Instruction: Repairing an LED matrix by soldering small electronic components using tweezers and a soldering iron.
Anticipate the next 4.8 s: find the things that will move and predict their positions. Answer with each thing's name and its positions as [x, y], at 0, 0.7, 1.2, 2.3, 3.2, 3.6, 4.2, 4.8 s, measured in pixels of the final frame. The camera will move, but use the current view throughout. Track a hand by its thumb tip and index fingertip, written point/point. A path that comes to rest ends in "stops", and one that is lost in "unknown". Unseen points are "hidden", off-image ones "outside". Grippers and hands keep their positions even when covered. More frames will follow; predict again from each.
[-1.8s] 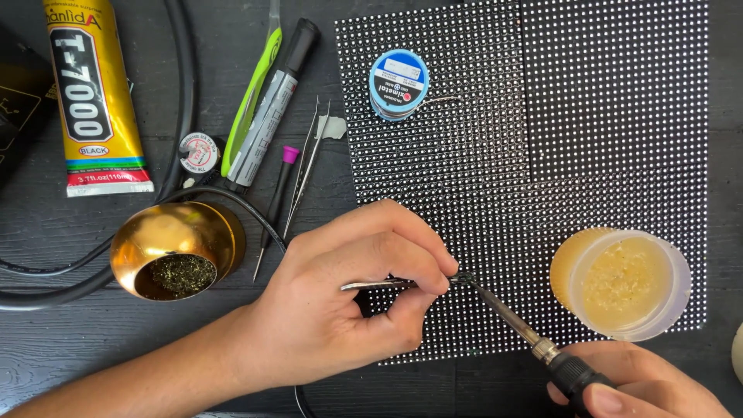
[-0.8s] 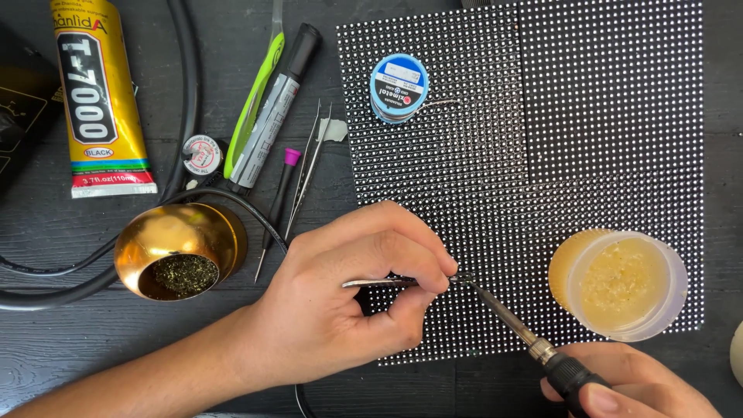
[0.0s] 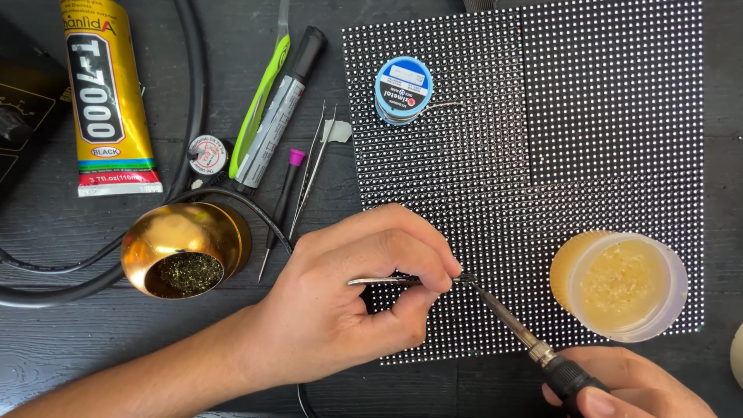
soldering iron: [554, 365] [552, 365] [549, 366] [551, 364] [549, 365] [547, 364] [566, 345] [553, 358]
right hand: [577, 394]/[555, 407] [571, 387]/[550, 408] [568, 392]/[550, 413] [572, 389]/[547, 410] [565, 393]/[547, 409] [573, 392]/[546, 391] [605, 360]/[551, 355] [587, 389]/[553, 376]

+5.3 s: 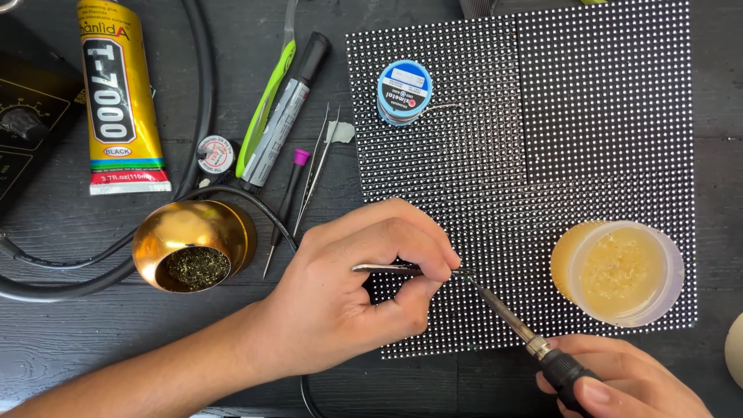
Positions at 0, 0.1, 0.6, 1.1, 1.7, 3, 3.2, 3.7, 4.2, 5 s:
right hand: [576, 381]/[543, 388] [578, 384]/[545, 380] [569, 387]/[545, 404] [572, 386]/[545, 390] [589, 370]/[542, 368] [589, 369]/[543, 374] [588, 371]/[544, 356] [584, 371]/[543, 382] [586, 383]/[549, 376] [581, 389]/[549, 378]

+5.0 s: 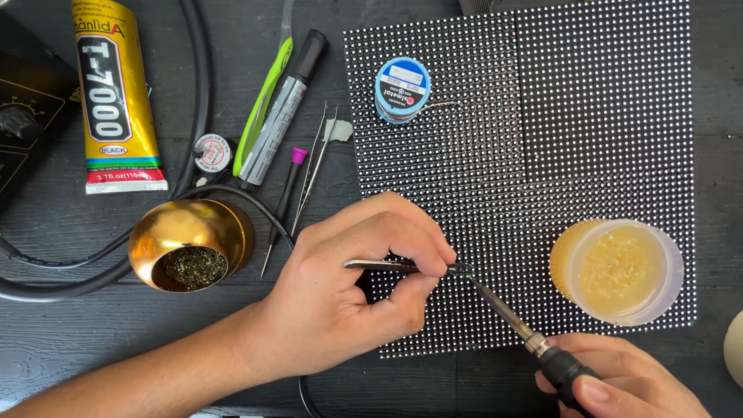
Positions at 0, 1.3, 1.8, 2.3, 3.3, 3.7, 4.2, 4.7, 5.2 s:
soldering iron: [550, 356] [542, 361] [548, 358] [556, 373] [567, 348] [556, 353] [546, 360] [542, 364] [538, 363]
black curved tweezers: [397, 266] [390, 274] [402, 284] [414, 277] [394, 236] [393, 235] [397, 235] stops
left hand: [433, 272]/[436, 274] [400, 303]/[423, 289] [396, 377]/[403, 309] [402, 357]/[413, 292] [410, 305]/[420, 271] [409, 300]/[418, 265] stops
right hand: [580, 387]/[549, 376] [556, 390]/[554, 408] [569, 384]/[555, 407] [592, 401]/[550, 386] [695, 409]/[609, 362] [621, 405]/[582, 380] [576, 382]/[540, 387] [572, 389]/[536, 393] [567, 393]/[539, 387]

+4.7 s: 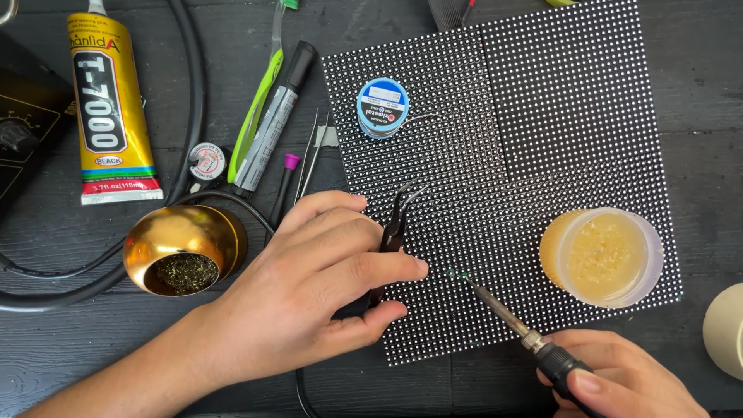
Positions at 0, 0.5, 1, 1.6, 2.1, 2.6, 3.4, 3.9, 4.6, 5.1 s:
soldering iron: [544, 353] [541, 353] [544, 354] [563, 324] [552, 345] [560, 323] [577, 355] [612, 399] [591, 368] [593, 345]
black curved tweezers: [391, 244] [393, 242] [394, 243] [392, 240] [393, 241] [389, 241] [372, 195] stops
blue solder wire spool: [382, 108] [382, 108] [382, 108] [382, 108] [382, 108] [382, 108] [382, 108] [382, 108] [405, 271] [393, 301]
left hand: [409, 302]/[416, 271] [410, 300]/[417, 270] [411, 303]/[419, 272] [408, 300]/[417, 266] [409, 301]/[419, 267] [403, 304]/[414, 270] [354, 270]/[389, 255] [386, 249]/[388, 243] [456, 347]/[470, 314] [444, 326]/[446, 329]
right hand: [575, 373]/[542, 382] [571, 379]/[544, 376] [573, 383]/[544, 380] [692, 376]/[609, 335] [592, 376]/[553, 368] [705, 381]/[610, 330] [705, 396]/[614, 347] outside/[624, 379] [715, 412]/[621, 359] outside/[646, 341]

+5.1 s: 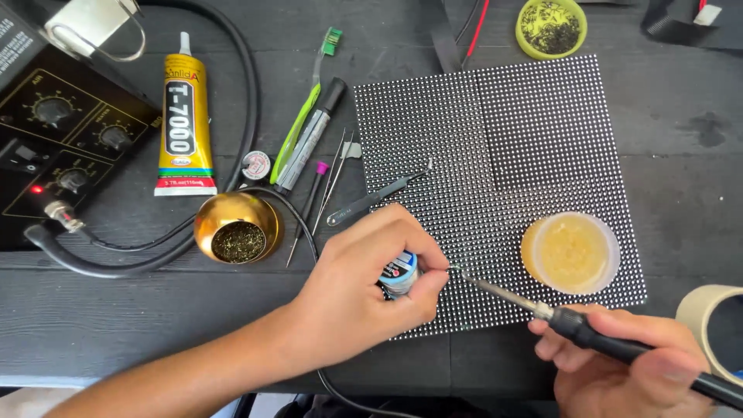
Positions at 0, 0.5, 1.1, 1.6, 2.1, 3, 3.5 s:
soldering iron: [557, 318] [571, 313] [570, 314] [571, 315] [572, 315] [532, 329] [541, 342]
blue solder wire spool: [397, 272] [399, 283] [402, 289] [403, 289] [401, 291] [375, 278] [381, 279]
left hand: [436, 273]/[436, 269] [434, 282]/[423, 288] [433, 286]/[421, 292] [437, 287]/[422, 291] [436, 287]/[420, 291] [413, 246]/[397, 251] [423, 247]/[403, 255]
right hand: [679, 364]/[601, 318] [695, 337]/[610, 305] [686, 332]/[606, 303] [692, 334]/[611, 305] [692, 334]/[610, 304] [536, 376]/[553, 331] [565, 356]/[533, 372]

